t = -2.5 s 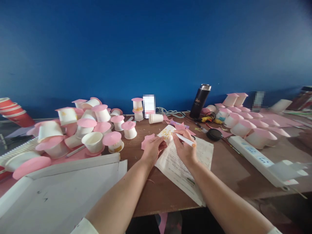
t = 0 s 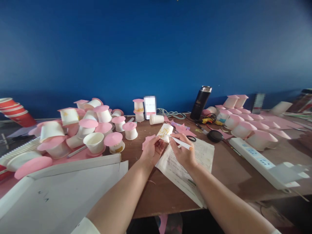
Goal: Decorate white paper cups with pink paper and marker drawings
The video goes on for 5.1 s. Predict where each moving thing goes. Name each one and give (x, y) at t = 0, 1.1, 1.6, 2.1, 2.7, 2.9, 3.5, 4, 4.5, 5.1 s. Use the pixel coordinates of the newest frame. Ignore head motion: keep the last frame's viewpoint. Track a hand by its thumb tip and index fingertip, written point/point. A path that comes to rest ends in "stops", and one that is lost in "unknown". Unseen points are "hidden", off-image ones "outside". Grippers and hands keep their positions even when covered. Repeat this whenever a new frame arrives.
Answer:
white marker with orange end: (181, 143) (181, 143) (180, 144) (179, 143) (190, 139) (184, 135) (185, 136) (186, 146) (181, 145) (181, 144)
left hand: (160, 136)/(157, 138) (159, 136)/(157, 137) (158, 136)/(156, 138) (160, 136)/(157, 138) (158, 135)/(157, 136) (161, 135)/(159, 136) (170, 138)/(168, 140) (164, 138)/(162, 138) (167, 137)/(163, 138) (169, 138)/(167, 141)
right hand: (171, 138)/(171, 138) (170, 139)/(169, 139) (170, 140)/(169, 141) (169, 140)/(167, 140) (181, 130)/(179, 128) (176, 130)/(175, 129) (178, 130)/(179, 127) (176, 136)/(173, 134) (173, 138)/(170, 136) (173, 137)/(171, 136)

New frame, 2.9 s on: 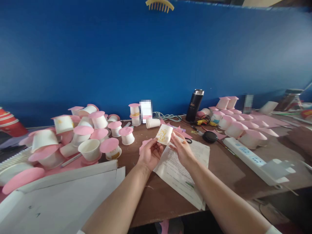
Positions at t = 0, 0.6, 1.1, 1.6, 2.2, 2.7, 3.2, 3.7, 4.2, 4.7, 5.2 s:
white marker with orange end: (179, 138) (181, 139) (182, 148) (177, 148) stops
left hand: (157, 139)/(155, 140) (166, 141)/(165, 143) (161, 141)/(158, 142) (163, 141)/(159, 142) (165, 142)/(163, 144) (164, 141)/(163, 144) (163, 139)/(160, 144) (161, 139)/(158, 142) (158, 139)/(155, 142) (160, 139)/(157, 142) (162, 140)/(159, 142)
right hand: (171, 133)/(171, 132) (174, 133)/(174, 130) (172, 139)/(168, 138) (169, 141)/(166, 139) (169, 140)/(167, 139) (168, 141)/(165, 140) (166, 141)/(164, 141) stops

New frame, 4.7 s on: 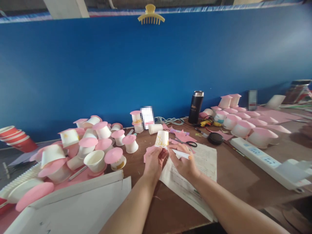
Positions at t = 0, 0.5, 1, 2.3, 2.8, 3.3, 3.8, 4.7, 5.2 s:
white marker with orange end: (181, 153) (181, 154) (184, 152) (185, 149) (184, 149) (185, 149) (184, 148) (186, 149) (189, 149)
right hand: (170, 149)/(167, 148) (169, 149)/(167, 148) (172, 146)/(171, 145) (173, 145)/(171, 144) (172, 145)/(170, 145) (174, 145)/(171, 144) (173, 145)/(171, 145) (176, 143)/(173, 141) (177, 143)/(175, 141)

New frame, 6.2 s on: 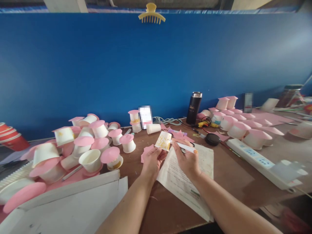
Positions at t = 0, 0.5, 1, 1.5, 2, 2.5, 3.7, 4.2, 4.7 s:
left hand: (164, 147)/(161, 147) (165, 147)/(163, 149) (166, 147)/(164, 150) (165, 147)/(164, 149) (165, 147)/(165, 149) (165, 147)/(163, 150) (165, 148)/(164, 150) (167, 149)/(167, 152) (167, 149)/(167, 154)

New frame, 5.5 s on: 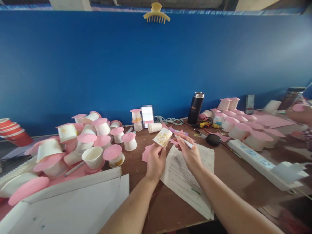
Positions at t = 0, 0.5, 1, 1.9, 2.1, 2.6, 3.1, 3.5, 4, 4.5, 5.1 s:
white paper cup with orange drawings: (163, 137) (171, 139) (175, 137) (148, 133) (150, 135) (152, 135) (154, 139) (150, 139) stops
white marker with orange end: (187, 143) (189, 142) (195, 141) (178, 145) (175, 147) (178, 150) (178, 150) (180, 148) (180, 146) (179, 147) (177, 148)
orange marker cap: hidden hidden hidden (161, 155) (161, 155) (161, 155) (161, 155) (161, 155) (160, 155) (162, 147) (162, 149)
left hand: (166, 148)/(168, 155) (171, 154)/(175, 155) unknown
right hand: (177, 136)/(176, 135) (180, 135)/(175, 135) (184, 133)/(180, 132) (171, 142)/(169, 139) (169, 146)/(167, 138) (171, 146)/(165, 144) (170, 146)/(165, 144) (172, 143)/(168, 142) (173, 140)/(170, 146) (173, 141)/(168, 146) (171, 143)/(167, 150)

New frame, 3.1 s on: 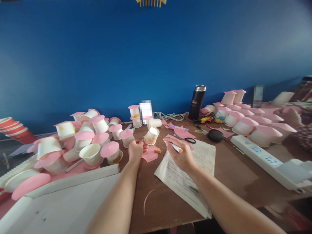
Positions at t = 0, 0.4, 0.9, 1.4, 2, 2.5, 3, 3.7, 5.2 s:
white marker with orange end: (175, 147) (178, 145) (177, 143) (176, 144) (174, 145) (175, 144) (166, 141) (166, 141) hidden
orange marker cap: (157, 151) (157, 151) (157, 152) (159, 144) (159, 146) (163, 149) (163, 154) stops
pink paper piece: (151, 153) (151, 153) (151, 153) (151, 153) (151, 153) (151, 153) (151, 153) (151, 154) (145, 133)
black-handled scissors: (189, 140) (189, 140) (189, 140) (189, 140) (189, 140) (189, 140) (189, 140) (182, 141) (169, 144)
left hand: (144, 141)/(143, 141) (145, 141)/(147, 142) (157, 153)/(159, 154) (158, 147)/(161, 146) (158, 148)/(163, 147) (162, 150)/(166, 150) (156, 145)/(158, 140) (147, 151)/(144, 152) (141, 132)/(139, 134)
right hand: (167, 143)/(163, 141) (170, 140)/(166, 138) (171, 136)/(167, 142) (170, 137)/(166, 143) (168, 140)/(164, 147) (170, 138)/(163, 143) (183, 136)/(186, 127) (181, 148)/(184, 143) (164, 144)/(162, 137)

